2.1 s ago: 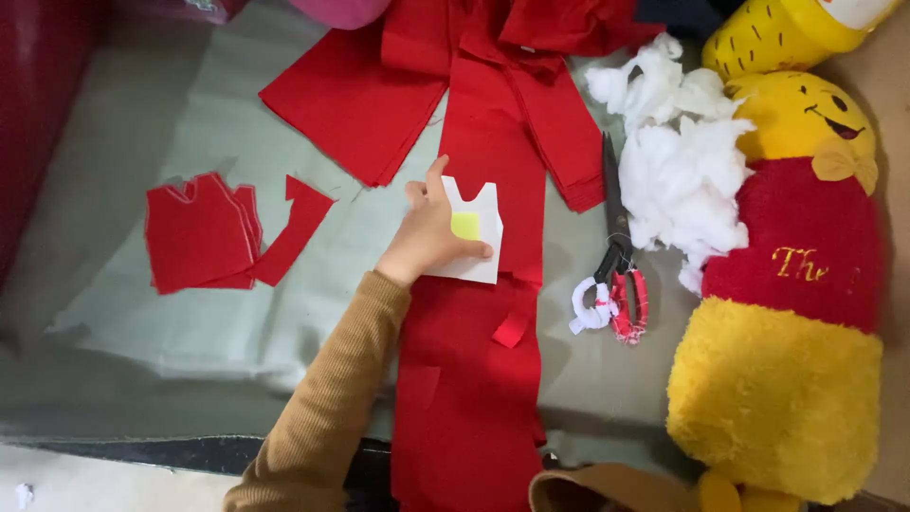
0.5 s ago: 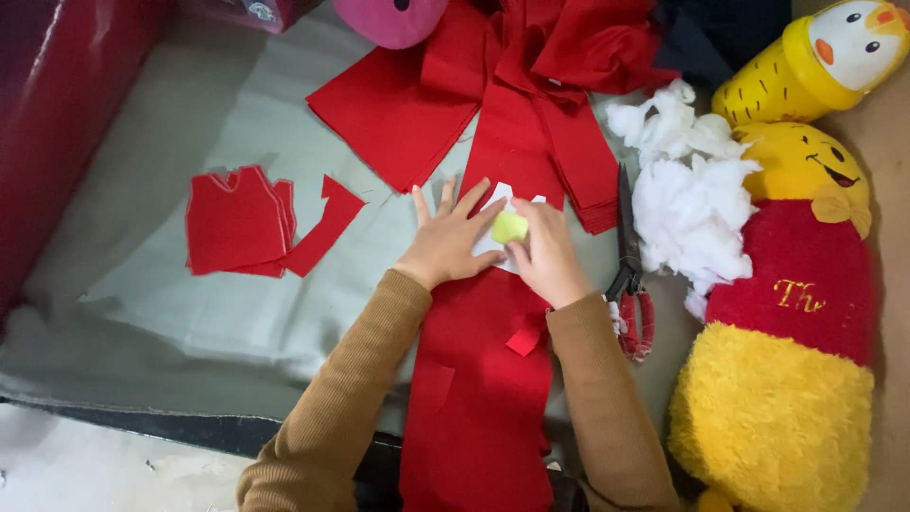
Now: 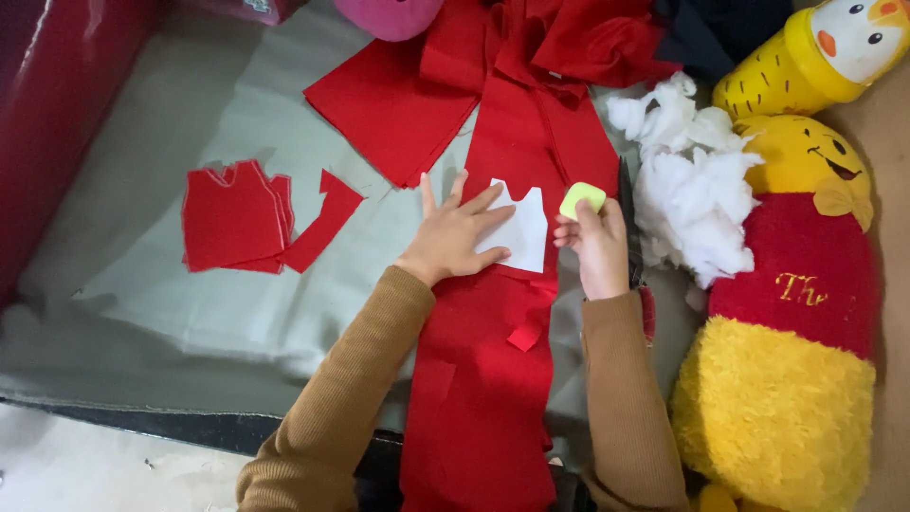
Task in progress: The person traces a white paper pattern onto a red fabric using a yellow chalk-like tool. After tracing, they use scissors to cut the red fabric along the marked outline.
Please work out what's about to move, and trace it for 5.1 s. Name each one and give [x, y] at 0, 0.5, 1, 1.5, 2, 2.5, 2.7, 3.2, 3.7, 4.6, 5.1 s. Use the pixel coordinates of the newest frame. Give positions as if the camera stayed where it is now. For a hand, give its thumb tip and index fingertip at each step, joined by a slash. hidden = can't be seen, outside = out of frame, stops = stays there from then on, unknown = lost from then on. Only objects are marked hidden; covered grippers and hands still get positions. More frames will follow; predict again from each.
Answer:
yellow tailor's chalk: [582, 201] [572, 236] [564, 234] [563, 234] [589, 239] [590, 234] [580, 224] [546, 242] [553, 232] [570, 202] [568, 198]
white paper vest pattern: [512, 230] [514, 233] [509, 233] [508, 232] [516, 236] [515, 238] [515, 239] [510, 237] [512, 240] [526, 247] [526, 247]
left hand: [506, 250]/[512, 207] [497, 243]/[508, 218] [533, 335]/[527, 323] [556, 339]/[553, 331] [500, 247]/[506, 214] [502, 249]/[506, 218] [501, 249]/[508, 221] [501, 251]/[507, 222] [501, 251]/[508, 223] [523, 261]/[528, 230] [522, 262]/[533, 232]
right hand: [582, 201]/[580, 202] [570, 242]/[582, 222] [566, 240]/[577, 215] [567, 240]/[574, 211] [562, 234]/[574, 234] [565, 221]/[574, 222] [561, 224]/[571, 215] [536, 242]/[546, 223] [546, 230]/[556, 215] [564, 203]/[573, 200] [575, 193]/[570, 198]

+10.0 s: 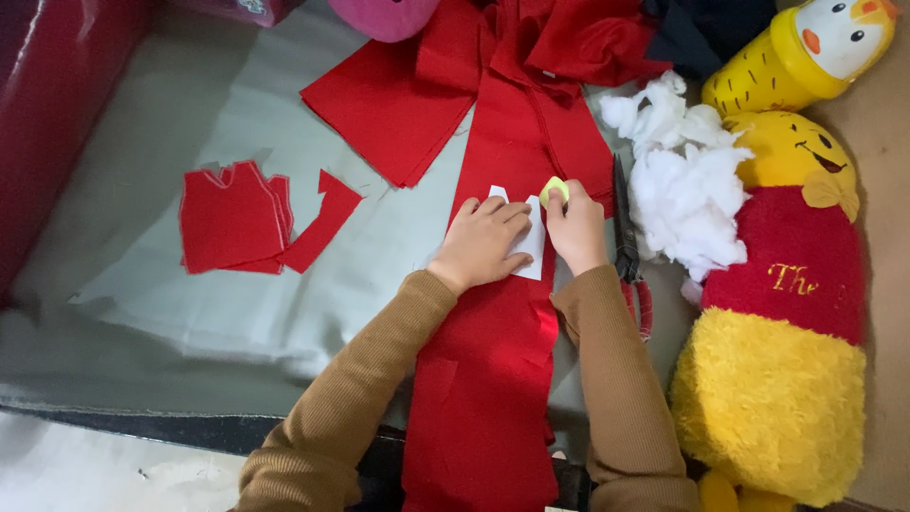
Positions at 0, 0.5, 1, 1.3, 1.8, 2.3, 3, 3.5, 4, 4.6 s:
left hand: [527, 254]/[523, 227] [518, 242]/[520, 236] [511, 255]/[528, 231] stops
right hand: [552, 191]/[555, 200] [553, 191]/[556, 201] [574, 188]/[566, 197] stops

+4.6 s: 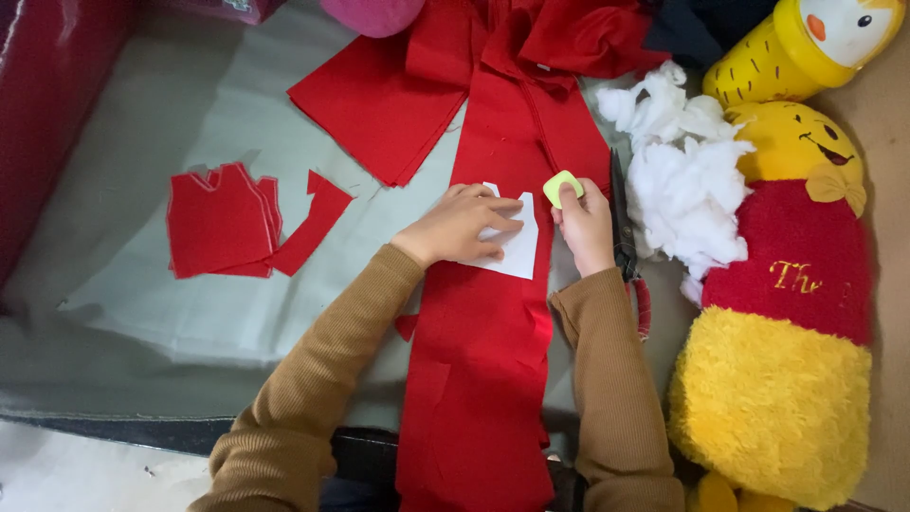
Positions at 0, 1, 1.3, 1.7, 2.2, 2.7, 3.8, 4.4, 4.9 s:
yellow tailor's chalk: [562, 188] [555, 189] [552, 190] [553, 192] [549, 187] [548, 185] [551, 220] [549, 239] [546, 258]
left hand: [502, 259]/[522, 231] [509, 260]/[519, 228] [513, 260]/[519, 223] [514, 260]/[517, 227] [509, 254]/[522, 215] [514, 254]/[521, 214] stops
right hand: [566, 184]/[557, 191] [553, 190]/[554, 193] [551, 190]/[553, 196] [552, 192]/[553, 198] [548, 190]/[550, 194] [546, 185]/[550, 193] [547, 226]/[551, 224] [547, 242]/[552, 244] [544, 256]/[549, 263]

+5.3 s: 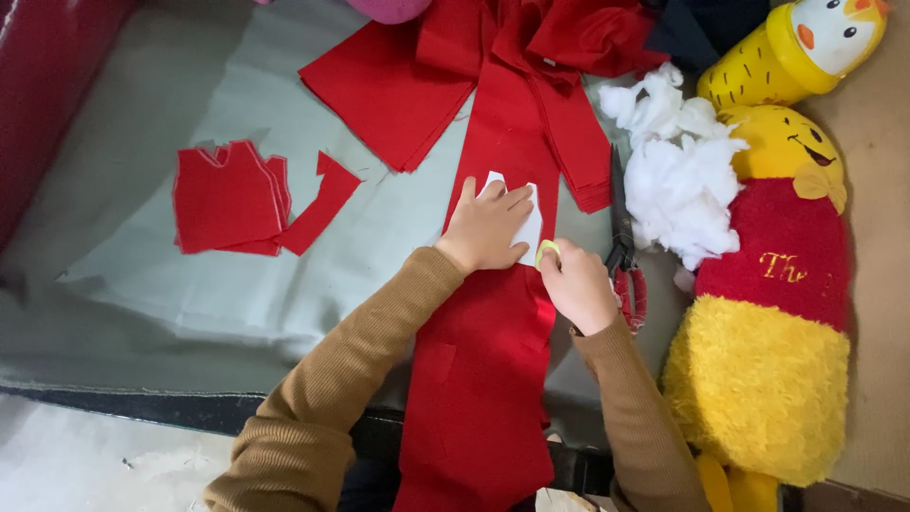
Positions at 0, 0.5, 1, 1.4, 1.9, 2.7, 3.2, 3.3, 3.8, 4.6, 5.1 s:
yellow tailor's chalk: [546, 252] [548, 255] [534, 258] [538, 259] [540, 260] [566, 247] [515, 251] [504, 247] [484, 247] [473, 246] [504, 241]
left hand: [523, 243]/[527, 204] [525, 243]/[529, 204] [525, 243]/[529, 205] [525, 244]/[528, 205] [524, 243]/[529, 203] [525, 243]/[528, 204] [502, 231]/[525, 210] [503, 227]/[524, 210] [502, 222]/[524, 212] [504, 228]/[524, 211] [504, 219]/[525, 209]
right hand: [546, 252]/[546, 260] [551, 260]/[547, 259] [536, 261]/[533, 260] [541, 261]/[538, 262] [548, 262]/[544, 257] [566, 252]/[576, 267] [520, 258]/[519, 254] [505, 254]/[505, 253] [491, 253]/[492, 253] [479, 252]/[483, 255] [509, 248]/[512, 248]

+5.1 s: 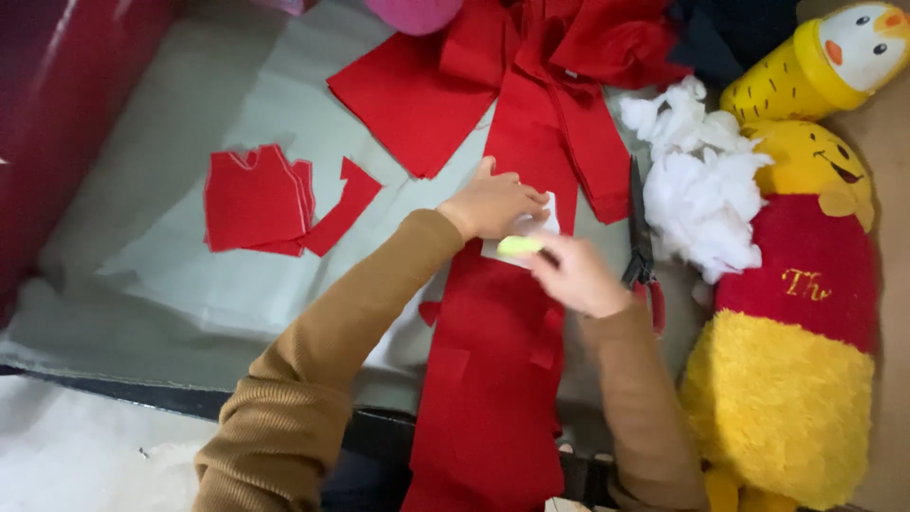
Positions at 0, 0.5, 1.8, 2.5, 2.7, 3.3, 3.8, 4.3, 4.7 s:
yellow tailor's chalk: [519, 246] [592, 209] [534, 176] [534, 191] [533, 190] [541, 189] [549, 180] [558, 181] [561, 182]
left hand: [519, 225]/[540, 215] [517, 248]/[532, 223] [524, 233]/[523, 235] [526, 227]/[524, 230] [530, 229]/[529, 229] [529, 229]/[531, 230] [523, 228]/[531, 230] stops
right hand: [524, 253]/[527, 253] [586, 218]/[591, 227] [532, 184]/[543, 193] [543, 201]/[547, 203] [548, 199]/[546, 198] [561, 197]/[554, 192] [565, 187]/[563, 186] [569, 188]/[568, 186] [571, 189]/[573, 188]

